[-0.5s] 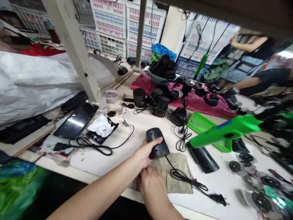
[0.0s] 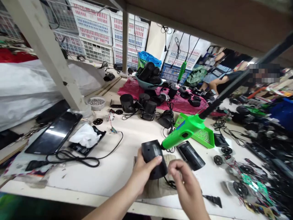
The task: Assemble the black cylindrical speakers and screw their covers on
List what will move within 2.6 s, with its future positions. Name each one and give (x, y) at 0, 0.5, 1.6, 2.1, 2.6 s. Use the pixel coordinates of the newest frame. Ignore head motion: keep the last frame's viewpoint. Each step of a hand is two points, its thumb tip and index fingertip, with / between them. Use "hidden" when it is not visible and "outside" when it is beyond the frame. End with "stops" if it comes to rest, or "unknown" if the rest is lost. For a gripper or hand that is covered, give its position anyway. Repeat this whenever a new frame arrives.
black cylindrical speaker with power cord: (154, 159) (157, 165) (153, 167) (157, 170) (157, 172)
green electric screwdriver: (183, 132) (183, 132) (203, 141) (246, 172) (217, 157)
left hand: (159, 155)/(149, 147) (166, 163)/(153, 152) (155, 164)/(150, 156) (160, 165)/(154, 156) (163, 168)/(156, 156)
right hand: (170, 170)/(167, 172) (157, 157)/(156, 159) (214, 146)/(192, 129) (273, 190)/(222, 146) (219, 169)/(195, 144)

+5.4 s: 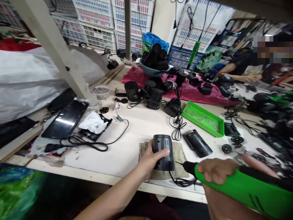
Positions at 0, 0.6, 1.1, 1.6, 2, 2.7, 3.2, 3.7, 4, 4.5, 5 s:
black cylindrical speaker with power cord: (163, 152) (165, 153) (162, 143) (145, 140) stops
green electric screwdriver: (250, 186) (255, 182) (213, 128) (176, 96) (170, 104) (233, 134) (240, 139) (292, 179) (284, 186) (283, 183) (279, 180)
black curved speaker cover: (198, 144) (198, 144) (198, 144) (205, 172) (191, 165) (190, 144) (183, 161) (181, 152) (179, 146) stops
left hand: (169, 149)/(161, 140) (169, 152)/(161, 142) (157, 141)/(152, 128) (182, 169)/(199, 158) (169, 158)/(181, 150) (177, 146)/(183, 140) (175, 167)/(183, 154) (174, 158)/(177, 144) (174, 144)/(174, 135) stops
right hand: (258, 184)/(232, 170) (268, 197)/(227, 161) (210, 141)/(205, 131) (210, 169)/(196, 162) (175, 110)/(181, 96) (275, 144)/(236, 123) (280, 151)/(230, 124) outside/(261, 140) outside/(270, 151) outside/(272, 147) outside/(276, 147)

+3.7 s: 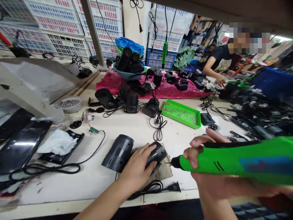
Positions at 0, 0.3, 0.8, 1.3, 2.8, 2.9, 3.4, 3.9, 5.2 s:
green electric screwdriver: (238, 161) (231, 170) (231, 168) (228, 165) (226, 162) (226, 162) (236, 168) (235, 162) (230, 175)
black curved speaker cover: (155, 155) (152, 149) (151, 149) (152, 148) (151, 148) (151, 148) (151, 149) (149, 149) (146, 152)
left hand: (152, 161)/(155, 146) (150, 147)/(151, 138) (150, 146)/(150, 138) (150, 145)/(151, 137) (151, 144)/(152, 137) (150, 144)/(152, 137) (150, 147)/(150, 136) (152, 155)/(143, 141) (152, 158)/(150, 162)
right hand: (285, 172)/(208, 131) (256, 179)/(211, 142) (245, 171)/(212, 138) (258, 181)/(215, 137) (266, 180)/(209, 136) (264, 178)/(207, 138) (280, 195)/(216, 141) (289, 206)/(201, 142) (267, 199)/(203, 147)

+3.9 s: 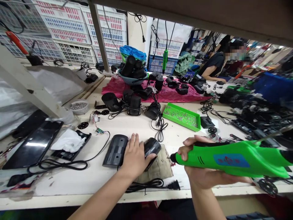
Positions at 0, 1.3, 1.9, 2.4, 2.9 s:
green electric screwdriver: (227, 158) (218, 167) (219, 166) (214, 162) (223, 165)
black curved speaker cover: (151, 150) (148, 152) (148, 152) (147, 151) (146, 143)
left hand: (154, 155)/(146, 142) (154, 158)/(152, 162) (153, 157)/(152, 160) (153, 156)/(151, 160) (149, 149)/(151, 148)
right hand: (263, 188)/(196, 139) (245, 181)/(197, 143) (249, 183)/(196, 142) (234, 173)/(191, 145) (254, 181)/(195, 139)

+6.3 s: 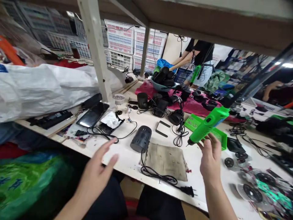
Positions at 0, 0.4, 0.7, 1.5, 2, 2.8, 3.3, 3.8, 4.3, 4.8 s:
black cylindrical speaker with power cord: (141, 139) (143, 136) (134, 136) (141, 140) (150, 142) (170, 154) (170, 156) (170, 156) (171, 157) (173, 161)
black U-shaped bracket: (162, 128) (162, 126) (153, 127) (170, 169) (175, 160) (183, 166) (181, 163) (184, 166) (182, 168) (181, 166)
right hand: (206, 141)/(207, 133) (159, 131)/(159, 126) (153, 135)/(154, 130) (180, 161)/(178, 167) (171, 173)/(168, 171) (194, 159)/(184, 156) (192, 158)/(184, 155) (189, 164)/(184, 158) (187, 163)/(181, 159) (184, 164)/(180, 159)

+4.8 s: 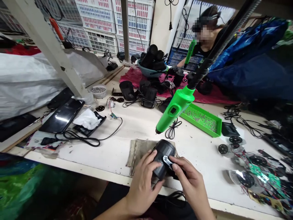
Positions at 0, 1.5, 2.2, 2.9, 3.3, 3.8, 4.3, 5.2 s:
black cylindrical speaker with power cord: (162, 160) (157, 157) (158, 157) (158, 157) (159, 157) (160, 156) (160, 155) (160, 158)
green electric screwdriver: (174, 110) (174, 110) (176, 108) (223, 125) (240, 133) (258, 152) (257, 154) (231, 141)
left hand: (158, 176)/(160, 165) (149, 136)/(150, 137) (153, 145)/(154, 146) (153, 148)/(155, 138) (153, 148)/(153, 134) (160, 174)/(168, 160) (158, 174)/(164, 157) (162, 178)/(168, 162)
right hand: (173, 166)/(168, 159) (172, 161)/(166, 155) (164, 117)/(169, 105) (238, 128)/(201, 109) (282, 139)/(227, 109) outside/(270, 121) outside/(272, 125) (235, 158)/(201, 116)

